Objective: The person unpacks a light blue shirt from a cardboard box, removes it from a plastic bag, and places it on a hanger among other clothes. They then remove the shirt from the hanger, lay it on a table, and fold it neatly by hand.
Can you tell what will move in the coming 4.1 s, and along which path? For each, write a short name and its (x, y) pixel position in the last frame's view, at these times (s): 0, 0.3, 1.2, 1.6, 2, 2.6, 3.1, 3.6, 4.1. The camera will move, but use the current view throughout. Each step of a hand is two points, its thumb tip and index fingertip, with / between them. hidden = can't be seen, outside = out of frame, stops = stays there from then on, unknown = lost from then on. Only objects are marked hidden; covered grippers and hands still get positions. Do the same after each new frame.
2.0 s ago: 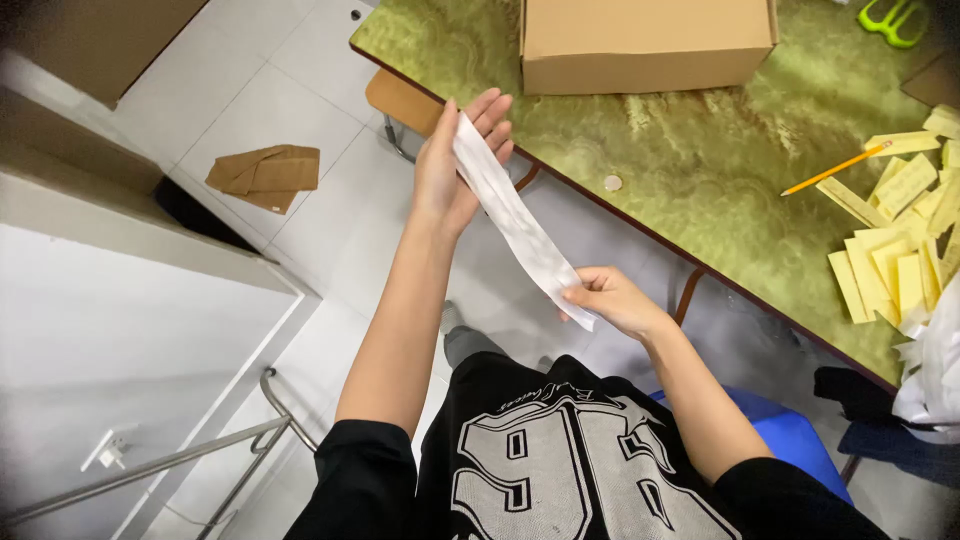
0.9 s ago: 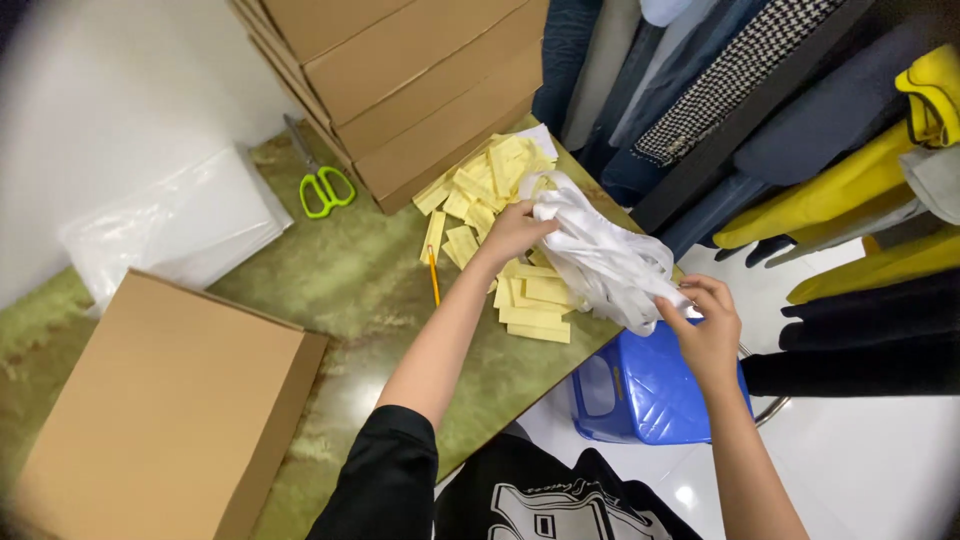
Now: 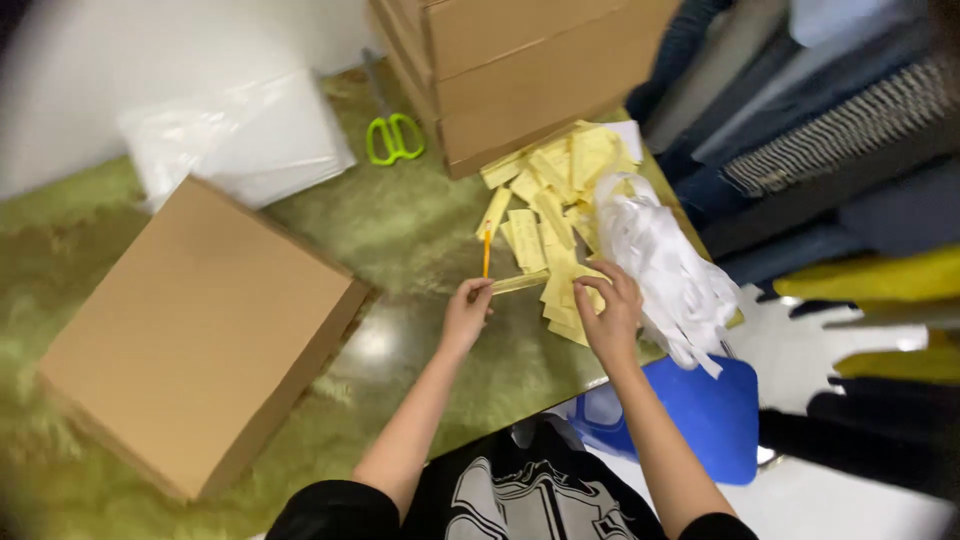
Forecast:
cardboard box with hinged lid: (202, 333) (202, 333) (186, 398) (137, 458) (134, 451) (150, 470) (158, 460) (76, 434) (126, 387)
left hand: (490, 291)/(491, 284) (371, 404)/(372, 395) outside/(268, 539) outside outside outside outside outside (31, 505)/outside
right hand: (576, 286)/(575, 284) (416, 339)/(402, 317) (334, 364)/(321, 343) (286, 443)/(284, 417) (277, 452)/(275, 429) (288, 431)/(292, 415) (323, 364)/(327, 364) (236, 371)/(213, 323) (143, 279)/(127, 266)

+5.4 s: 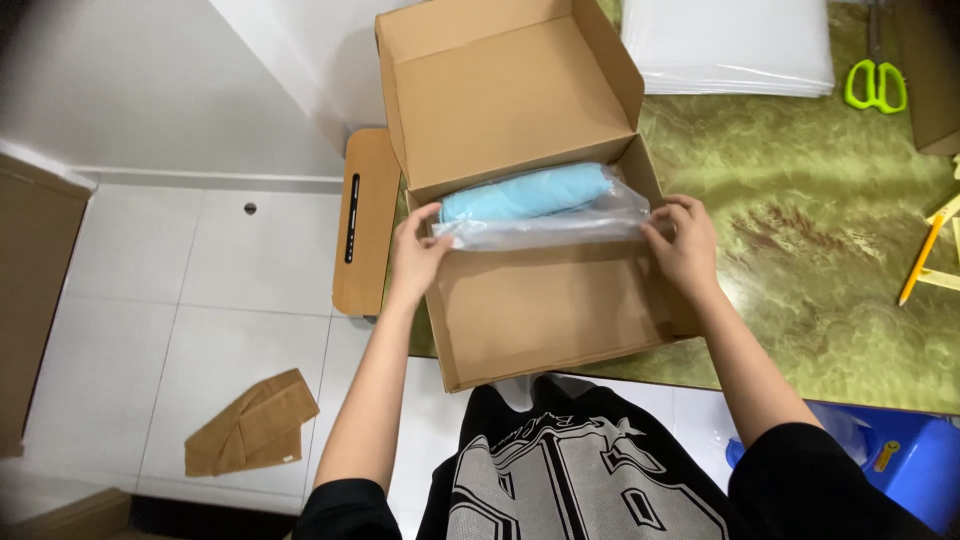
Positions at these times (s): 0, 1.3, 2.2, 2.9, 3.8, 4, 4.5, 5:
clear plastic zip bag: (540, 214) (588, 320) (595, 328) (592, 350) (581, 352) (574, 347) (587, 353) (594, 369)
left hand: (452, 238)/(440, 205) (477, 375)/(469, 354) (546, 467)/(533, 457) (527, 484)/(527, 512) (477, 480)/(481, 504) (471, 482)/(475, 508) (584, 490)/(561, 485) (626, 518)/(631, 496)
right hand: (641, 228)/(652, 219) (758, 391)/(753, 343) (789, 421)/(760, 407) (525, 505)/(528, 536) (659, 435)/(658, 460) (714, 438)/(709, 456) (754, 453)/(747, 481) (766, 456)/(756, 485)

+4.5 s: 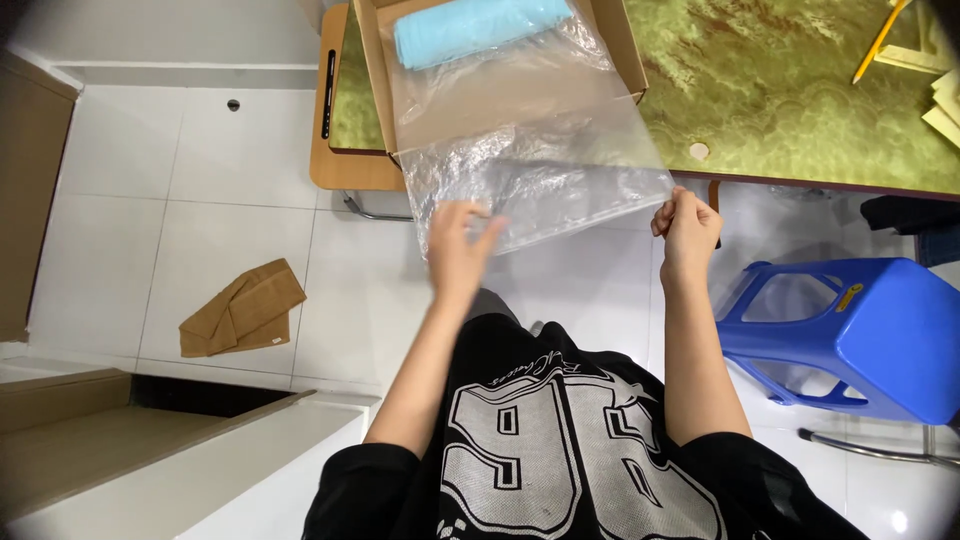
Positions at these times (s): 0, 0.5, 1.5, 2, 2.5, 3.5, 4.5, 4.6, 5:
clear plastic zip bag: (528, 135) (530, 142) (579, 107) (567, 153) (577, 171) (573, 85) (423, 57) (416, 42) (398, 23)
light blue polo shirt: (482, 29) (482, 29) (482, 29) (482, 29) (481, 16) outside (709, 100) (713, 106) (803, 94)
left hand: (506, 221)/(485, 218) (549, 256)/(550, 223) (539, 43)/(528, 40) outside (358, 2)/(363, 5) outside outside/(222, 5) outside (827, 107)/(771, 58)
right hand: (675, 190)/(666, 215) (686, 191)/(674, 218) (510, 119)/(510, 103) (488, 79)/(498, 73) (441, 4)/(493, 58) outside (704, 117)/(720, 113) (703, 127)/(727, 118) (773, 154)/(813, 136)

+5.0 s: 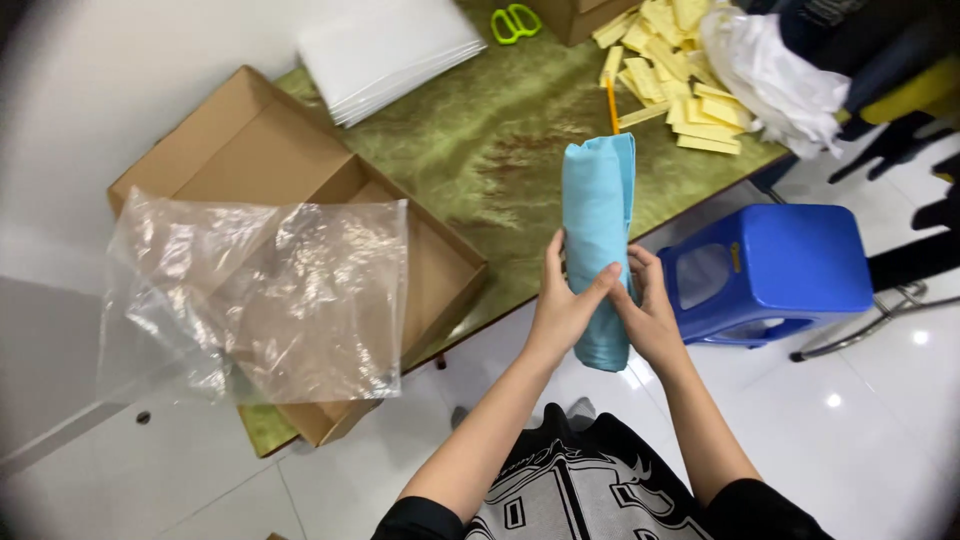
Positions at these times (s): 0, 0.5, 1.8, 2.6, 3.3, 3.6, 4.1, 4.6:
light blue polo shirt: (598, 247) (815, 276) (956, 210) (893, 172) (901, 186) (886, 173) (921, 207) outside
left hand: (619, 268)/(560, 227) (788, 251)/(765, 248) outside/(921, 191) (949, 149)/(876, 147) (882, 169)/(867, 182) (895, 161)/(881, 195) (928, 174)/(915, 227) outside
right hand: (610, 280)/(626, 249) (880, 323)/(924, 300) (906, 216)/(930, 226) (867, 212)/(906, 222) (860, 211)/(904, 226) (865, 198)/(889, 179) (876, 220)/outside (942, 261)/outside

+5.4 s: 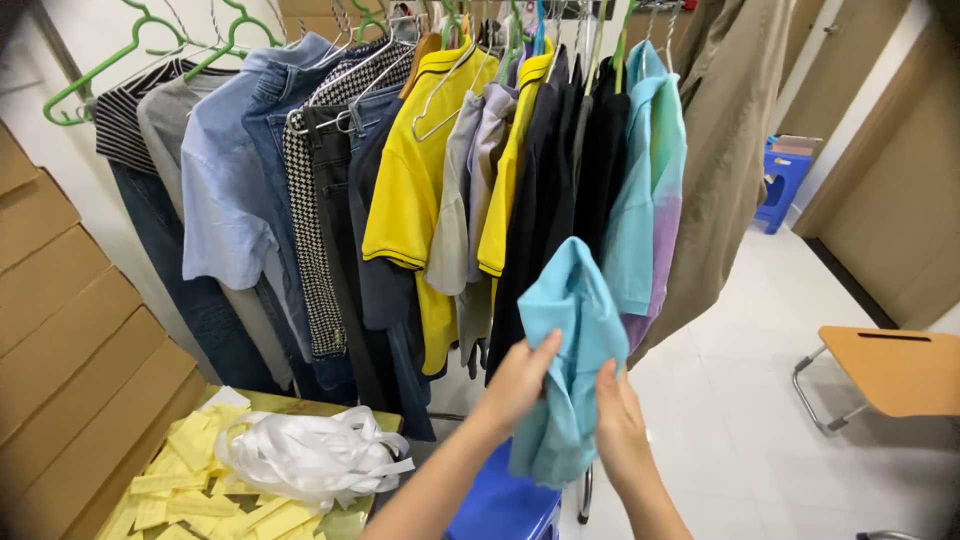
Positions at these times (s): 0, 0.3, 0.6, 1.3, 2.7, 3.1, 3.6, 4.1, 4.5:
light blue polo shirt: (570, 360) (563, 322) (534, 310) (462, 259) (605, 317) (650, 345) (640, 344) (647, 377) (677, 413)
silver wire hanger: (447, 90) (447, 90) (447, 90) (460, 98) (778, 320) (871, 335) (786, 318) (741, 362) (690, 365)
left hand: (561, 334)/(578, 348) (480, 237)/(488, 233) (470, 202)/(477, 205) (490, 192)/(493, 190) (643, 249)/(620, 254) (698, 285)/(696, 298) (672, 279)/(675, 285) (623, 281)/(630, 278) (642, 327)/(643, 311)
right hand: (610, 359)/(598, 333) (675, 271)/(651, 291) (629, 219)/(614, 219) (442, 100)/(474, 89) (793, 279)/(792, 271) outside/(953, 353) (803, 334)/(796, 353) (758, 368)/(761, 380) (698, 385)/(713, 385)

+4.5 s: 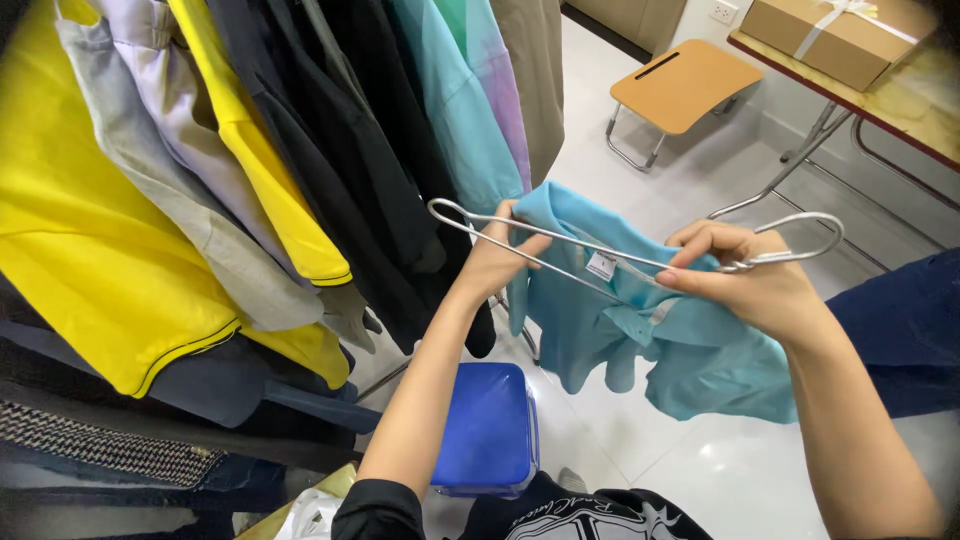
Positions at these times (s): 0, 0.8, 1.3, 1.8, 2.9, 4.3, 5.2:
light blue polo shirt: (645, 315) (652, 367) (639, 323) (684, 343) (618, 319) (520, 336) (138, 216)
silver wire hanger: (638, 262) (675, 300) (684, 302) (687, 284) (636, 234) (449, 185) outside
left hand: (549, 236)/(536, 214) (540, 225)/(538, 204) (535, 196)/(544, 191) (602, 278)/(602, 273) (505, 218)/(510, 216) (224, 93)/(275, 72) (61, 214)/(58, 160)
right hand: (661, 282)/(676, 275) (693, 312)/(699, 323) (726, 335)/(748, 356) (702, 278)/(718, 300) (758, 293)/(781, 333) (695, 296)/(628, 263) (47, 118)/(28, 76)

